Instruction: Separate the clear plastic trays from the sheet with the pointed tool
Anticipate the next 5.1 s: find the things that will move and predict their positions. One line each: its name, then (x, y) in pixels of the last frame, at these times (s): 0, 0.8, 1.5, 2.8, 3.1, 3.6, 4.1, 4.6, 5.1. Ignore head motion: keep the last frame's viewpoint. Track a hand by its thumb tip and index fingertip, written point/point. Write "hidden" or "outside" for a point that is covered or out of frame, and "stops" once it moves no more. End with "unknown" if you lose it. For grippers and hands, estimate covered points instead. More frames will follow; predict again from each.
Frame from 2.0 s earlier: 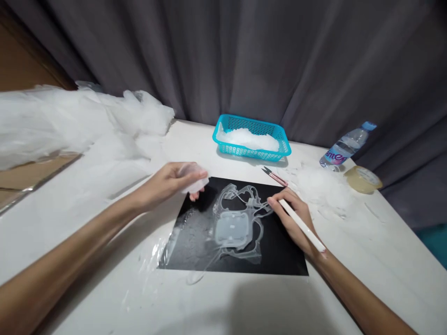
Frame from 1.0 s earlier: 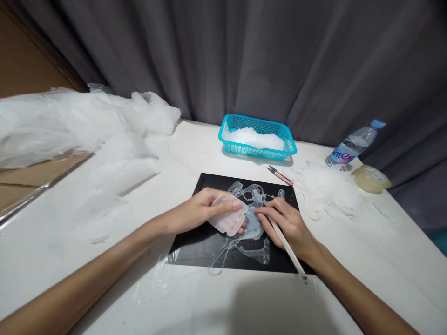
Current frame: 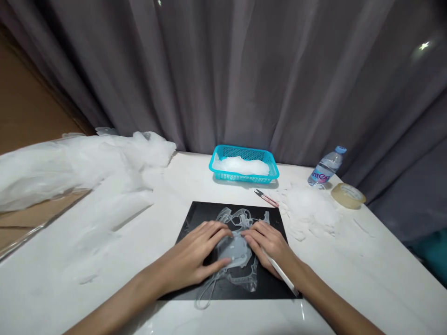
translucent plastic tray: (235, 249) (230, 240) (230, 239) (232, 239) stops
white pointed tool: (280, 272) (270, 266) (265, 269) (268, 276) (269, 273) (266, 275) (272, 276) (267, 275) (270, 280)
left hand: (231, 257)/(235, 236) (222, 259)/(231, 259) (213, 269)/(231, 261) (216, 269)/(234, 261) (217, 268)/(233, 260) (220, 265)/(233, 260) (218, 266)/(232, 261) (217, 266)/(233, 260) (219, 263)/(230, 263)
right hand: (250, 237)/(241, 235) (239, 265)/(243, 264) (236, 264)/(238, 262) (237, 267)/(241, 264) (236, 266)/(240, 263) (236, 263)/(240, 263) (241, 265)/(244, 264) (236, 264)/(240, 263) (239, 263)/(244, 267)

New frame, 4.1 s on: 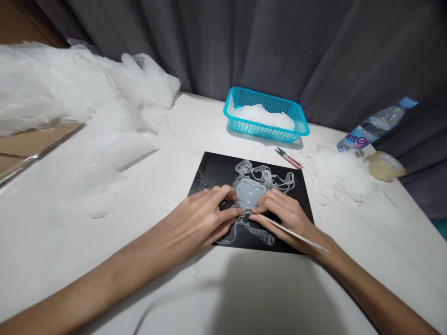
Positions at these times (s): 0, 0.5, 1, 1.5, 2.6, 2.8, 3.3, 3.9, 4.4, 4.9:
translucent plastic tray: (249, 194) (249, 192) (249, 193) (250, 191) (242, 188) (262, 177) (277, 170) (236, 197) (232, 214) (230, 221)
clear plastic sheet with cutouts: (261, 185) (260, 185) (261, 185) (262, 183) (257, 183) (256, 199) (258, 198) (260, 202) (255, 194) (256, 192)
white pointed tool: (289, 232) (285, 230) (287, 235) (279, 237) (287, 237) (311, 209) (330, 192) (330, 220) (292, 246) (289, 257)
left hand: (229, 216)/(243, 214) (228, 216)/(245, 212) (230, 214)/(241, 214) (234, 214)/(237, 213) (245, 206)/(242, 213) (238, 208)/(238, 215) (232, 204)/(224, 214) (251, 202)/(246, 196) (252, 211)/(239, 208) (251, 211)/(241, 216)
right hand: (254, 218)/(258, 217) (250, 216)/(254, 216) (253, 216)/(257, 220) (249, 217)/(247, 207) (254, 206)/(250, 203) (278, 180)/(274, 182) (293, 164)/(288, 173) (281, 189)/(272, 184) (257, 212)/(249, 210) (257, 215)/(250, 217)

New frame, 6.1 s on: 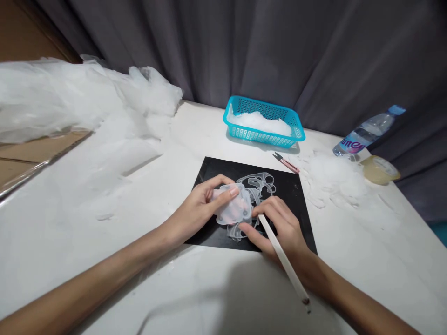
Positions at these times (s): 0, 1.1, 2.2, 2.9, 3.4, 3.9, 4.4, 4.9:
translucent plastic tray: (233, 204) (234, 214) (224, 206) (229, 218) (227, 224) (223, 233) (227, 234) (230, 224)
clear plastic sheet with cutouts: (254, 195) (254, 196) (255, 197) (255, 190) (253, 192) (266, 194) (356, 175) hidden
white pointed tool: (282, 258) (293, 243) (298, 232) (287, 238) (287, 243) (313, 208) (425, 198) (420, 188)
left hand: (244, 191)/(239, 195) (251, 212)/(227, 213) (238, 211)/(226, 201) (246, 223)/(243, 213) (247, 223)/(238, 224) (242, 235)/(230, 238) (241, 221)/(237, 232) (239, 202)/(242, 214)
right hand: (246, 222)/(253, 222) (256, 211)/(254, 218) (268, 204)/(260, 200) (254, 215)/(246, 213) (250, 221)/(251, 227) (291, 180)/(290, 185) (402, 154)/(403, 147) (416, 158)/(404, 151)

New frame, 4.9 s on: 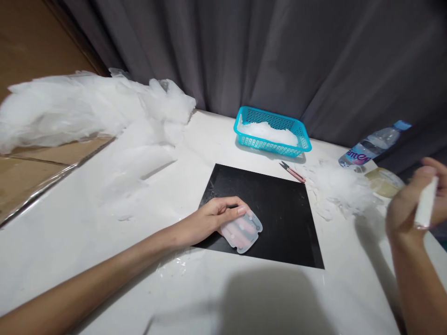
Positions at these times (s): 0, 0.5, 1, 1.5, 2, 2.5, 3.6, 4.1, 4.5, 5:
translucent plastic tray: (241, 229) (244, 223) (240, 203) (219, 182) (229, 194) (229, 194) (232, 200) (232, 205) (232, 207) (237, 212)
white pointed tool: (426, 202) (304, 236) (306, 236) (307, 261) (317, 262) (316, 265) (304, 267) (293, 281) (286, 257) (296, 217)
left hand: (250, 208)/(252, 219) (246, 193)/(259, 206) (242, 190)/(250, 191) (218, 173)/(227, 174) (231, 184)/(236, 186) (234, 183)/(238, 186) (239, 187)/(241, 195) (238, 186)/(245, 196) (242, 189)/(245, 199) (245, 193)/(250, 202)
right hand: (421, 172)/(409, 165) (267, 214)/(263, 219) (272, 210)/(266, 215) (278, 240)/(256, 239) (275, 238)/(259, 240) (276, 240)/(259, 238) (272, 231)/(262, 235) (267, 246)/(263, 249) (270, 224)/(268, 228) (298, 198)/(282, 187)

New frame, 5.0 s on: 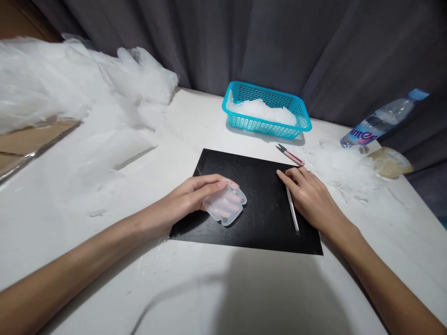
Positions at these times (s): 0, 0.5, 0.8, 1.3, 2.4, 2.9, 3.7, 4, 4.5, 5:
translucent plastic tray: (225, 203) (231, 213) (231, 213) (229, 213) (222, 208) stops
pink thread snips: (290, 155) (287, 157) (287, 162) (279, 186) (264, 213) (263, 210) (263, 210) (264, 210) stops
left hand: (233, 181)/(241, 191) (231, 183)/(248, 197) (231, 178)/(249, 198) (235, 180)/(248, 199) (238, 209)/(236, 201) (240, 208)/(237, 201) (241, 209)/(238, 202) stops
right hand: (295, 185)/(277, 172) (291, 164)/(288, 158) (293, 163)/(290, 164) (281, 190)/(273, 183) (267, 217)/(254, 210) stops

